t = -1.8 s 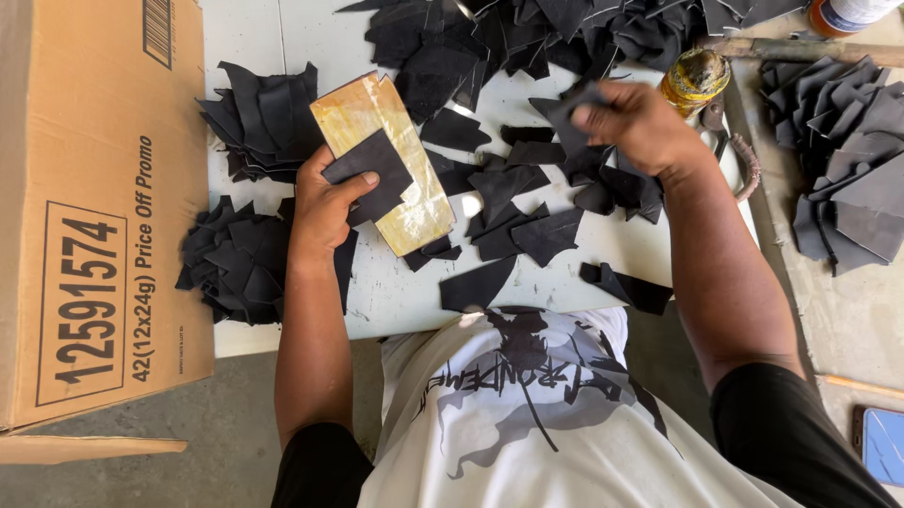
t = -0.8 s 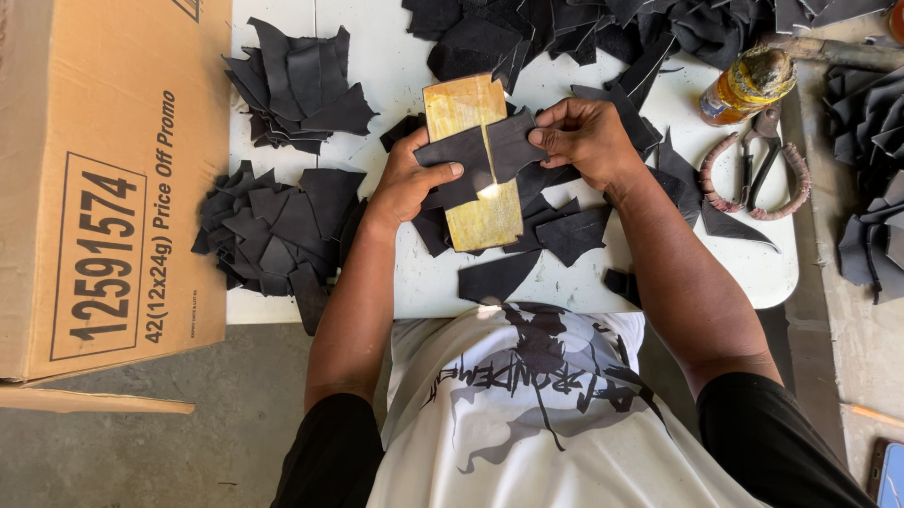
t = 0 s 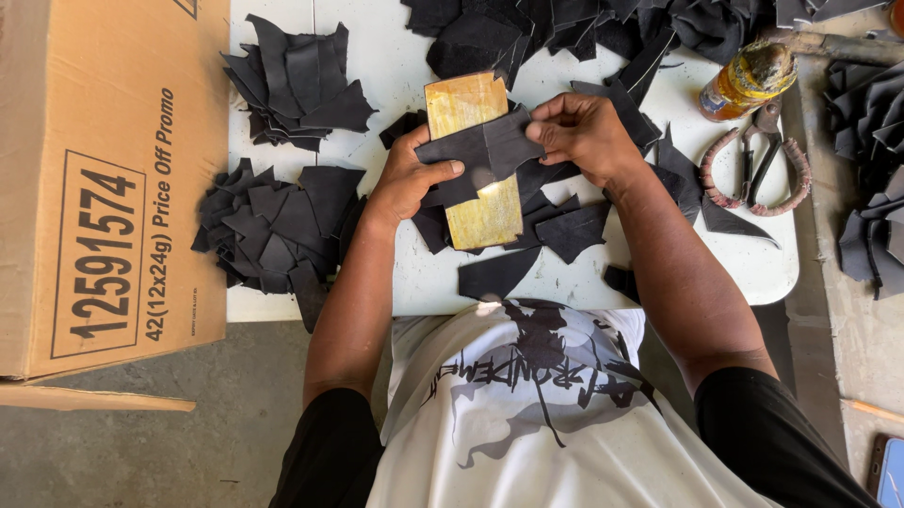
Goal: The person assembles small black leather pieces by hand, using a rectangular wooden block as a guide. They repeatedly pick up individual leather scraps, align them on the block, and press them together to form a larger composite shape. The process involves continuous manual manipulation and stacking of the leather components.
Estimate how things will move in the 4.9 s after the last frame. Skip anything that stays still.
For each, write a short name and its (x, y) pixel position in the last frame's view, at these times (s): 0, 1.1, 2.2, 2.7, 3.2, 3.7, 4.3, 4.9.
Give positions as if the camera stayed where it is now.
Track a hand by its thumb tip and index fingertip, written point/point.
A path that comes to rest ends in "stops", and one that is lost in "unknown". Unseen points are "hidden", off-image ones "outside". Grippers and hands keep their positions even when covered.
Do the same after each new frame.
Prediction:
rectangular wooden block: (475, 161) (465, 142) (482, 189) (482, 168) stops
black leather piece: (455, 164) (446, 148) (472, 158) (513, 149) (519, 155) (520, 155) (517, 152) (519, 146)
small black leather piece: (511, 143) (505, 116) (540, 140) (582, 142) (583, 150) (578, 150) (580, 154) (586, 150)
left hand: (460, 167)/(464, 132) (358, 89)/(447, 109) (463, 147)/(462, 130) (536, 175)/(528, 130) (541, 192)/(538, 126) (538, 188)/(536, 126) (538, 173)/(541, 136) (547, 148)/(541, 124)
right hand: (531, 129)/(532, 119) (518, 181)/(510, 123) (532, 157)/(530, 95) (561, 176)/(562, 141) (563, 189)/(558, 158) (557, 190)/(555, 160) (556, 174)/(560, 152) (564, 156)/(570, 140)

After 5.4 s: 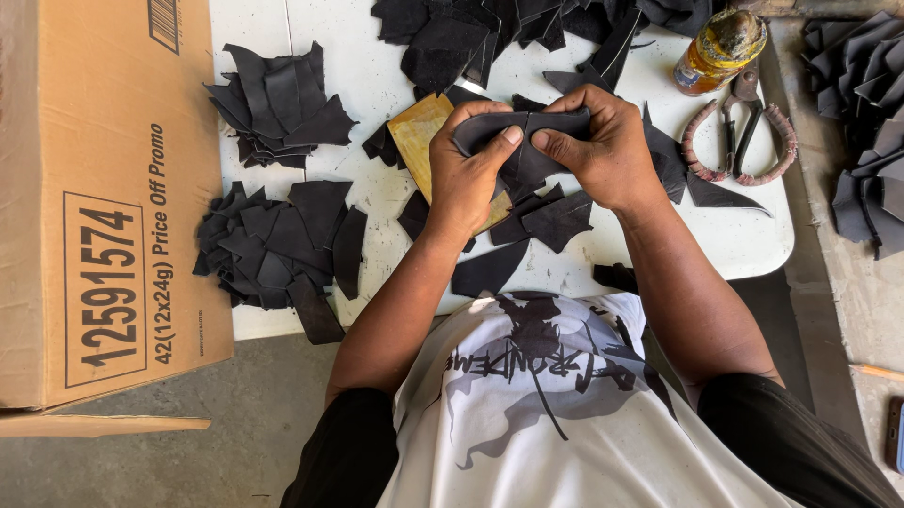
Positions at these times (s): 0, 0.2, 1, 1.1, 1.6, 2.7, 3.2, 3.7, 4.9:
black leather piece: (489, 137) (490, 136) (500, 139) (503, 140) (489, 143) (463, 136) (470, 132) (464, 144) (420, 114)
small black leather piece: (558, 131) (558, 131) (562, 136) (562, 136) (554, 140) (543, 118) (546, 124) (552, 134) (519, 120)
left hand: (517, 131)/(508, 113) (518, 132)/(509, 116) (524, 129)/(528, 119) (525, 128)/(528, 112) (516, 148)/(512, 128) (505, 161)/(495, 125) (501, 132)/(504, 110) (507, 160)/(500, 128) (483, 135)/(484, 128)
right hand: (536, 136)/(548, 122) (535, 137)/(547, 124) (546, 115)/(551, 122) (542, 119)/(554, 123) (535, 149)/(540, 143) (527, 155)/(525, 133) (527, 139)/(525, 133) (534, 149)/(526, 134) (509, 135)/(510, 113)

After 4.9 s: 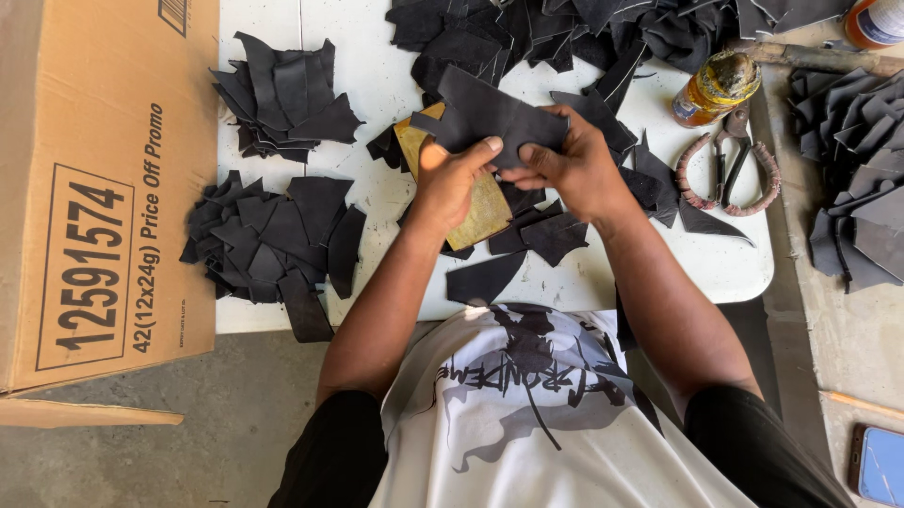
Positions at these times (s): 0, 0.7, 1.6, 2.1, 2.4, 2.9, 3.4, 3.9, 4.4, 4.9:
rectangular wooden block: (456, 181) (456, 181) (456, 181) (456, 181) (456, 181) (456, 181) (456, 181) (456, 181) (457, 167) (463, 133)
black leather piece: (466, 113) (276, 84) (315, 87) stops
textured black leather piece: hidden hidden hidden hidden hidden (463, 51) (434, 52) (497, 88) (526, 98) (488, 136)
small black leather scrap: (611, 291) (611, 291) (611, 291) (605, 306) (645, 217) hidden hidden hidden hidden hidden
left hand: (495, 144)/(496, 137) (274, 67)/(236, 41) (441, 153)/(428, 140) (437, 175)/(424, 158) (503, 282)/(501, 264) (470, 82)/(451, 37) (426, 53)/(430, 42) (416, 118)/(389, 118) (444, 174)/(402, 156) (423, 114)/(429, 105)
right hand: (523, 145)/(525, 125) (508, 42)/(510, 17) (654, 365)/(660, 312) (607, 316)/(607, 295) (645, 223)/(645, 208) (493, 223)/(481, 171) (467, 123)/(492, 37) (508, 104)/(508, 87) (537, 102)/(536, 92) (526, 121)/(523, 122)

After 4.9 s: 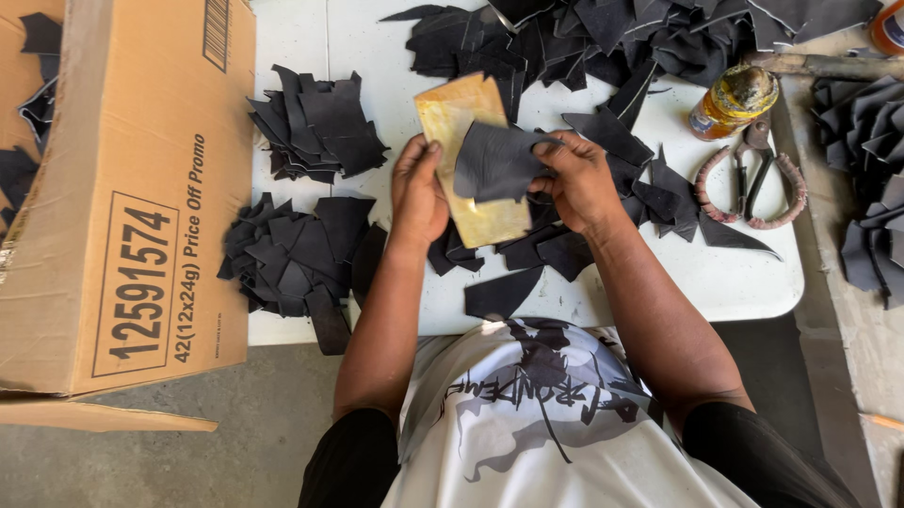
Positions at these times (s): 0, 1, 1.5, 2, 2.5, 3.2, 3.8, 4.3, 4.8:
rectangular wooden block: (473, 161) (471, 166) (484, 164) (481, 169) (470, 169) (427, 165) (464, 173) (462, 178) (492, 180)
textured black leather piece: (500, 162) (469, 166) (479, 167) (470, 172) (464, 169) (407, 170) (437, 179) (439, 182) (475, 183)
narrow black leather strip: hidden hidden hidden hidden hidden (577, 174) (577, 174) (563, 171) (557, 183)
left hand: (438, 142)/(444, 134) (466, 161)/(457, 129) (464, 166)/(468, 139) (470, 177)/(472, 156) (466, 176)/(466, 153) (410, 174)/(406, 147) (438, 182)/(436, 156) (440, 184)/(440, 159) (475, 185)/(481, 161)
right hand: (537, 148)/(535, 149) (508, 177)/(520, 169) (512, 182)/(521, 142) (506, 189)/(512, 166) (547, 158)/(549, 129) (683, 225)/(683, 214) (601, 269)/(603, 231) (570, 194)/(587, 173) (575, 183)/(570, 166)

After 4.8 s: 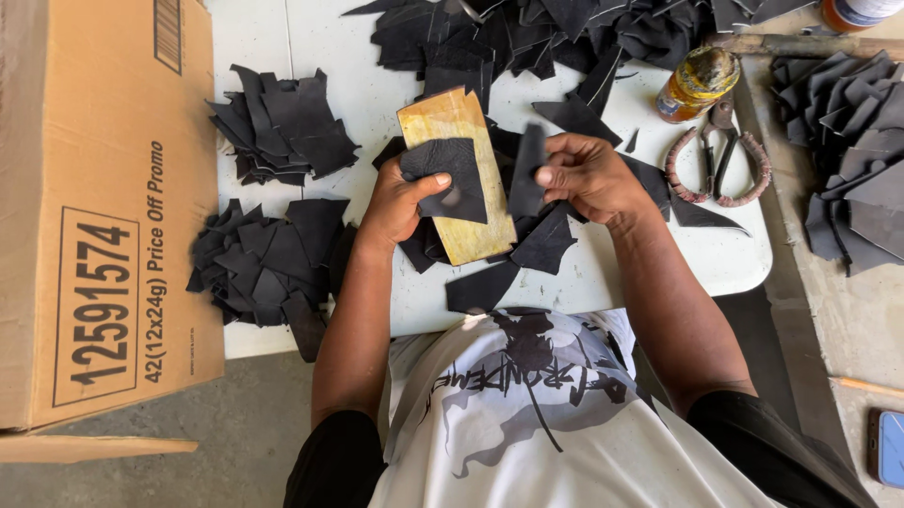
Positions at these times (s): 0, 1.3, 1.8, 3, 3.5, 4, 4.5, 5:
rectangular wooden block: (456, 175) (470, 183) (469, 183) (467, 182) (467, 183) (467, 182) (436, 143) (399, 105)
textured black leather piece: (445, 178) (458, 183) (455, 184) (455, 184) (456, 183) (454, 182) (425, 146) (386, 95)
narrow black leather strip: (528, 172) (509, 174) (506, 178) (506, 178) (552, 149) (541, 135) (512, 192) hidden
left hand: (445, 180)/(450, 155) (459, 185)/(462, 164) (457, 185)/(459, 163) (458, 186)/(458, 164) (457, 186)/(457, 165) (455, 186)/(457, 165) (428, 150)/(424, 126) (388, 100)/(382, 75)
right hand: (545, 170)/(539, 153) (520, 168)/(524, 162) (519, 172)/(520, 163) (520, 171)/(524, 164) (554, 141)/(553, 132) (547, 156)/(547, 141) (539, 191)/(531, 153) (402, 281)/(370, 252)

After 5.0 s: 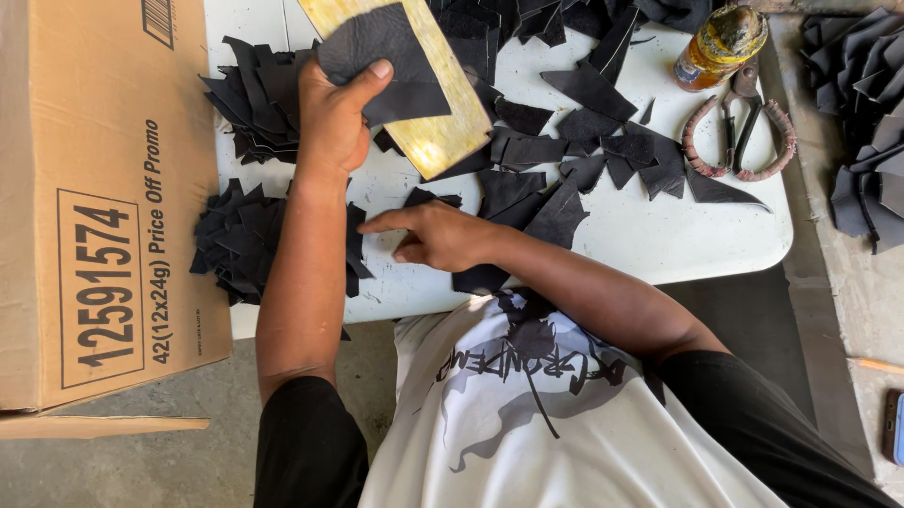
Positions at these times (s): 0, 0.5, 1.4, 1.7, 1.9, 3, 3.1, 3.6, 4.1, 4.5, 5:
rectangular wooden block: (398, 73) (423, 111) (392, 117) (401, 118) (404, 122) (476, 142) (473, 142) (475, 147) stops
textured black leather piece: (384, 62) (416, 117) (384, 122) (393, 123) (396, 126) (464, 145) (462, 144) (465, 151) stops
angular black leather scrap: (653, 155) (653, 155) (626, 163) (620, 176) (616, 174) (527, 145) (525, 143) stops
left hand: (387, 68)/(379, 40) (416, 118)/(410, 92) (387, 124)/(376, 99) (395, 127)/(385, 101) (399, 127)/(390, 102) (470, 149)/(469, 125) (468, 148)/(467, 123) (457, 143)/(465, 125) (458, 158)/(467, 132) stops
right hand: (405, 261)/(371, 231) (535, 171)/(529, 125) (640, 184)/(649, 149) (626, 178)/(622, 153) (625, 173)/(615, 143) (519, 154)/(528, 115) (526, 144)/(532, 115) (533, 142)/(537, 111) (531, 143)/(534, 115) (532, 135)/(539, 117) (529, 134)/(535, 117)

